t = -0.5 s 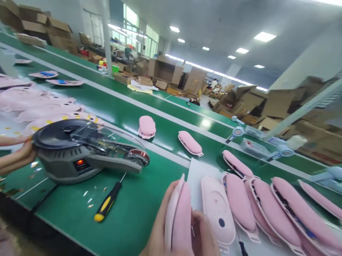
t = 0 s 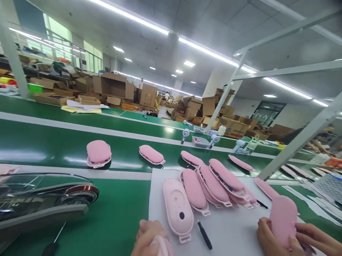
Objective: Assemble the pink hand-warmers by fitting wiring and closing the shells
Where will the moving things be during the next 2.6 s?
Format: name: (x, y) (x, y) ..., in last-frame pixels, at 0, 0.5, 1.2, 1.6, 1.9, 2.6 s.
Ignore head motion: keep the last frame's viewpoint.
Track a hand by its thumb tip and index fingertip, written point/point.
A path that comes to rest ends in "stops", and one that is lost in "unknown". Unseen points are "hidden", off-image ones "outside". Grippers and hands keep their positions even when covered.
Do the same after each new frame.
pink hand-warmer: (143, 253) outside outside outside outside outside

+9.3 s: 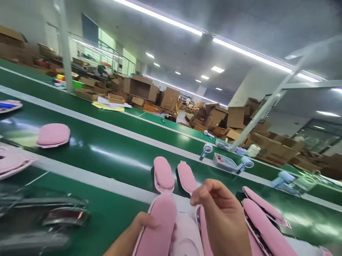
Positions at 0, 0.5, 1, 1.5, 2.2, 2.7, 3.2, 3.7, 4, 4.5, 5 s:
pink hand-warmer: (158, 228) (157, 235) (152, 246) (148, 228) (149, 240) (151, 251) (150, 239) outside outside outside outside
pink hand-warmer: (164, 174) (160, 174) (159, 167) (200, 216) (214, 242) stops
left hand: (157, 219)/(172, 225) (155, 242)/(167, 243) (157, 233)/(178, 240) (151, 211)/(169, 219) (151, 221)/(168, 225) (158, 212)/(168, 231) (145, 197)/(168, 202) (154, 210)/(174, 227) (137, 229)/(162, 241) (133, 221)/(160, 240) (136, 216)/(161, 228)
right hand: (198, 186)/(198, 193) (163, 171)/(167, 169) (155, 170)/(158, 164) (195, 226)/(200, 197) outside outside/(163, 233) (175, 240)/(175, 216) (166, 250)/(159, 243) (175, 251)/outside outside outside

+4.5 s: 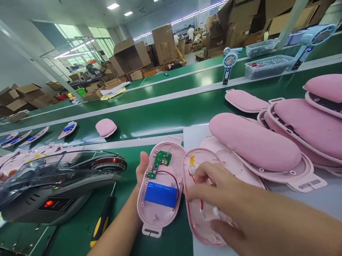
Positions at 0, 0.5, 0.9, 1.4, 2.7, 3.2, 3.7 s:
pink hand-warmer: (179, 191) (180, 191) (177, 194) (177, 205) (176, 210) (174, 210) (172, 210)
left hand: (146, 152)/(183, 159) (147, 149)/(182, 152) (151, 151)/(185, 157) (163, 163)/(186, 164) unknown
right hand: (216, 209)/(192, 210) (205, 197)/(197, 213) (208, 202)/(195, 218) (185, 177)/(178, 170) (178, 178)/(182, 189) (190, 164)/(188, 161) (170, 174)/(186, 175)

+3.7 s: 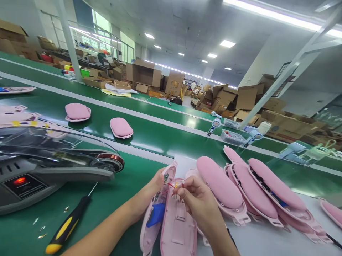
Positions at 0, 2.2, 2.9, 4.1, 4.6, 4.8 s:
pink hand-warmer: (168, 215) (175, 234) (172, 225) (173, 222) (175, 220) (177, 222)
small black screwdriver: (230, 235) hidden (198, 231) (188, 237) (190, 242) (202, 250)
left hand: (163, 172)/(176, 168) (169, 173)/(189, 187) (167, 170)/(189, 192) (169, 169)/(191, 192) (169, 170)/(192, 193) (170, 170)/(191, 187)

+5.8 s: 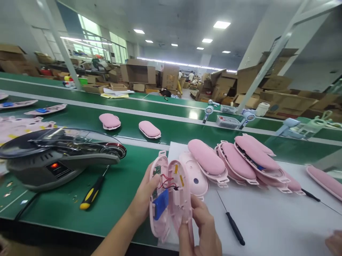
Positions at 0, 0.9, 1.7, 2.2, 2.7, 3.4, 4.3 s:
pink hand-warmer: (170, 198) (160, 207) (161, 205) (158, 208) (163, 201) (165, 203) (177, 209)
left hand: (161, 174)/(163, 159) (151, 185)/(157, 160) (154, 189)/(159, 161) (146, 172)/(157, 164) (154, 169)/(160, 168) (152, 166)/(162, 166) (182, 229)/(176, 181)
right hand: (187, 216)/(186, 208) (170, 204)/(173, 188) (163, 204)/(171, 182) (166, 203)/(168, 186) (171, 196)/(171, 183) (170, 194)/(172, 184) unknown

